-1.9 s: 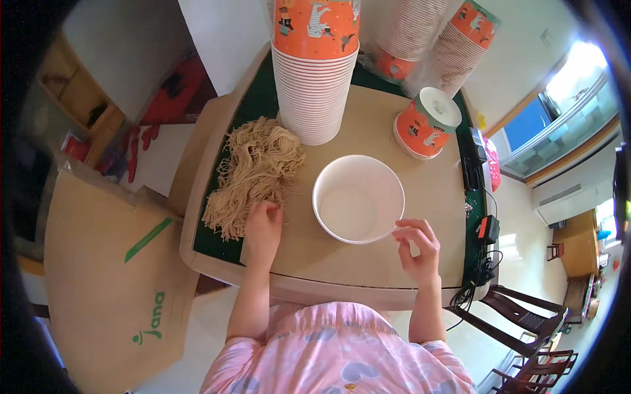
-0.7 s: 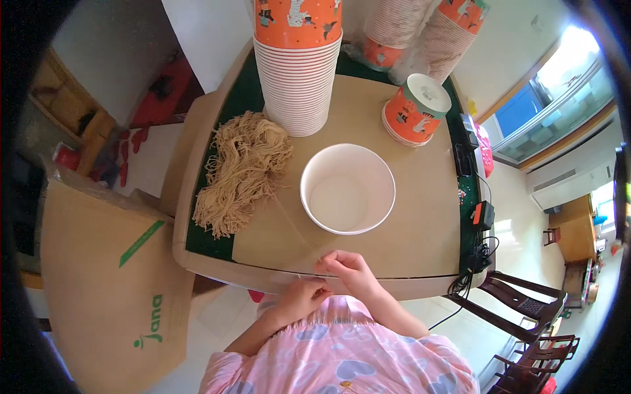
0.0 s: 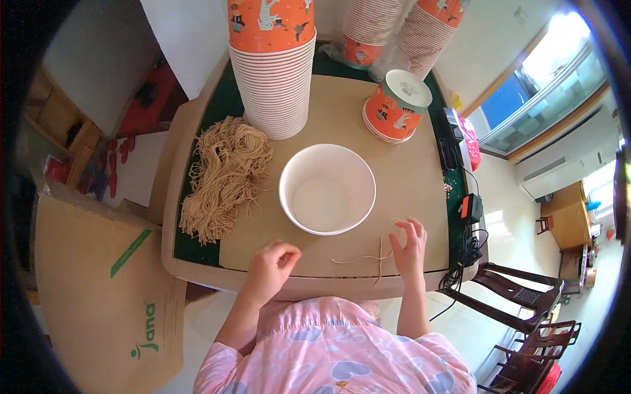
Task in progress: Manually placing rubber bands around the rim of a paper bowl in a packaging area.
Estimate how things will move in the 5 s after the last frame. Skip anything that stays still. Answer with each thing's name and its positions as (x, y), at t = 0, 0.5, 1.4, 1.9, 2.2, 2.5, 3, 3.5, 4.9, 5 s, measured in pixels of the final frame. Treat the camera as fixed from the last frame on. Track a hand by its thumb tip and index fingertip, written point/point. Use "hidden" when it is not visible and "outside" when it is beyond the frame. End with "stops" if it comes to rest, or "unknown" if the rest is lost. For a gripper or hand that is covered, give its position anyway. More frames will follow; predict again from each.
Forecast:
orange paper bucket with white interior: (327, 189) (327, 189) (318, 168) (353, 144) (352, 143) (322, 157) (312, 163) (330, 167) stops
single strand of beige twine: (380, 256) (389, 232) (347, 232) (370, 236) (370, 237) (362, 229) (368, 225) (365, 233) (357, 241) (357, 241)
left hand: (296, 256)/(295, 253) (282, 192)/(286, 188) (344, 205)/(343, 198) (375, 180)/(376, 175) (374, 177)/(376, 170) (349, 188)/(352, 179) (337, 194)/(340, 185) (359, 226)/(362, 211) (341, 187)/(345, 182) (341, 188)/(345, 183)
right hand: (394, 236)/(397, 228) (349, 259)/(347, 255) (350, 210)/(349, 206) (384, 194)/(386, 191) (381, 191)/(383, 189) (365, 201)/(363, 202) (405, 201)/(404, 198) (367, 225)/(362, 228) (353, 197)/(359, 198) (353, 198)/(359, 199)

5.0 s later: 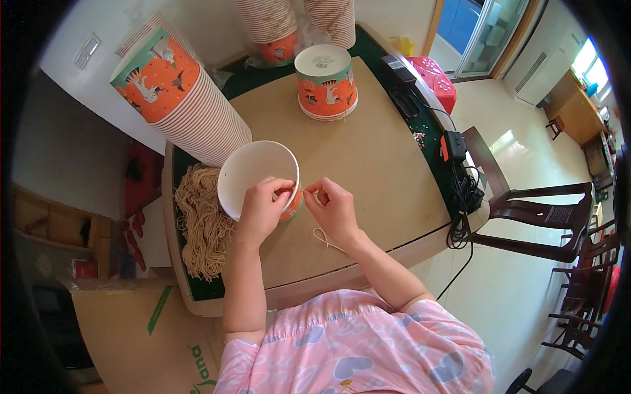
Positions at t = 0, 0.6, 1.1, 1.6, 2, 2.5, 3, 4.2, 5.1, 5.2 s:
orange paper bucket with white interior: (258, 177) (257, 178) (249, 181) (261, 181) (262, 187) (263, 195) (250, 213) (264, 214) stops
single strand of beige twine: (320, 234) (317, 233) (290, 192) (310, 229) (307, 243) (309, 240) (311, 240) (318, 238) stops
left hand: (288, 191)/(291, 184) (282, 192)/(283, 190) (294, 193)/(285, 175) (291, 179)/(297, 172) (307, 179)/(304, 195) (309, 182)/(306, 190) (308, 216)/(306, 214) (316, 230)/(312, 228) stops
right hand: (305, 194)/(313, 192) (313, 195)/(309, 183) (299, 192)/(295, 167) (308, 188)/(307, 184) (304, 188)/(304, 185) (304, 193)/(303, 190) (318, 209)/(318, 208) (325, 221)/(320, 221) (326, 232)/(330, 229) (329, 228)/(332, 225)

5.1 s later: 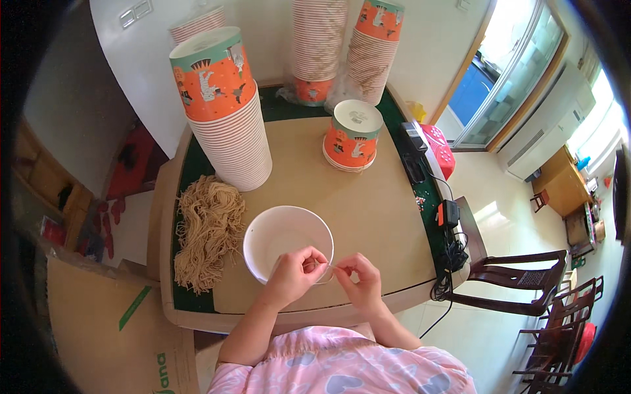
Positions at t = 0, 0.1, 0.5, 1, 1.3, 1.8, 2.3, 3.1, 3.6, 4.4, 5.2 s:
right hand: (334, 270)/(338, 268) (337, 267)/(340, 265) (329, 273)/(332, 270) (324, 279)/(325, 274) (334, 263)/(335, 263) (330, 269)/(326, 262) (333, 265)/(332, 257) (335, 261)/(334, 261) (331, 268)/(327, 262) (332, 263)/(329, 263) (327, 268)/(327, 264)

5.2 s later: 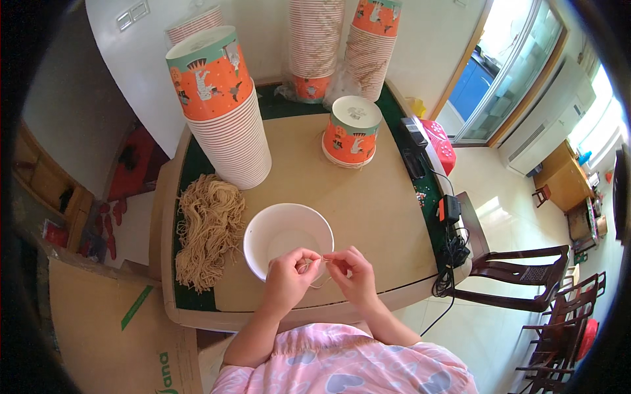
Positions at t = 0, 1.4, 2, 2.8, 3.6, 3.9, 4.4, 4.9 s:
single strand of beige twine: (321, 275) (314, 277) (316, 275) (321, 272) (317, 273) (306, 264) (326, 260) (335, 261)
left hand: (317, 262)/(315, 261) (314, 257)/(311, 257) (314, 257)/(313, 252) (312, 254)/(310, 255) (315, 252)/(313, 252) (301, 241)/(298, 242) (322, 262)/(321, 258) (330, 263)/(330, 265)

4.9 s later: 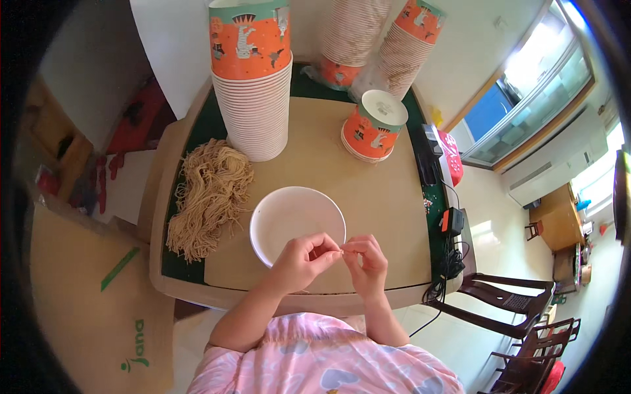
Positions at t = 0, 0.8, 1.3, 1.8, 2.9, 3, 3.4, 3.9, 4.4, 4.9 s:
orange paper bucket with white interior: (297, 229) (346, 220) (330, 214) (334, 216) (334, 216) (334, 216) (334, 216) (329, 211) (314, 200) (315, 202)
single strand of beige twine: (341, 252) (293, 216) (296, 231) (290, 255) (297, 228) (298, 226) (297, 246) (334, 274) (334, 251) (331, 253)
left hand: (337, 254)/(336, 255) (268, 235)/(280, 230) (273, 234)/(288, 214) (282, 258)/(289, 251) (305, 250)/(312, 244) (311, 256)/(317, 248) (334, 301)/(338, 290) (332, 254)/(338, 243) (324, 236)/(328, 225) (326, 240)/(334, 227)
right hand: (342, 252)/(344, 247) (350, 176)/(347, 174) (336, 200)/(328, 184) (334, 287)/(332, 285) (318, 292)/(320, 285) (316, 292)/(319, 287) (366, 302)/(371, 300) (359, 270)/(363, 257) (345, 245)/(344, 243) (339, 250)/(338, 247)

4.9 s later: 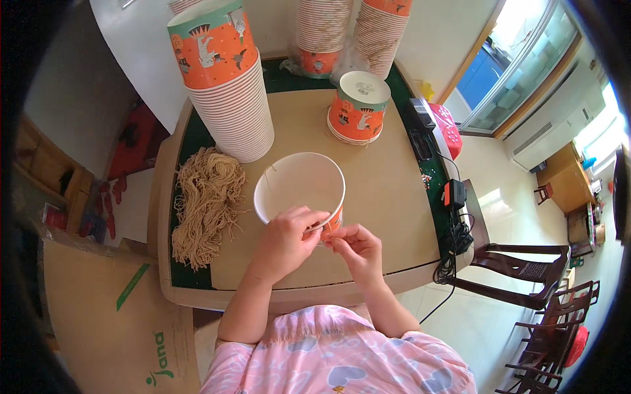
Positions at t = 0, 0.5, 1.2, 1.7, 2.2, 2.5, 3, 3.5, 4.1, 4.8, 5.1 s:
orange paper bucket with white interior: (300, 193) (306, 202) (305, 204) (303, 204) (295, 223) (295, 222) (293, 224) (288, 224) (293, 226) (287, 234) (282, 235)
single strand of beige twine: (326, 242) (339, 244) (336, 247) (339, 228) (339, 231) (344, 232) (346, 234) (330, 237) (329, 237) (332, 237) (254, 254)
left hand: (319, 230)/(326, 215) (335, 247)/(340, 230) (334, 235)/(333, 233) (335, 231)/(332, 224) (342, 234)/(342, 222) (342, 235)/(341, 233) (339, 233)/(334, 232) (331, 220)/(328, 231) (331, 227)/(322, 239) (334, 230)/(333, 236) (332, 244)/(330, 242)
right hand: (334, 238)/(333, 235) (344, 239)/(346, 235) (351, 239)/(356, 235) (341, 233)/(344, 218) (346, 233)/(349, 219) (348, 236)/(355, 223) (363, 232)/(365, 230) (337, 240)/(342, 235) (328, 241)/(332, 238) (329, 244)/(334, 241) (339, 236)/(338, 238)

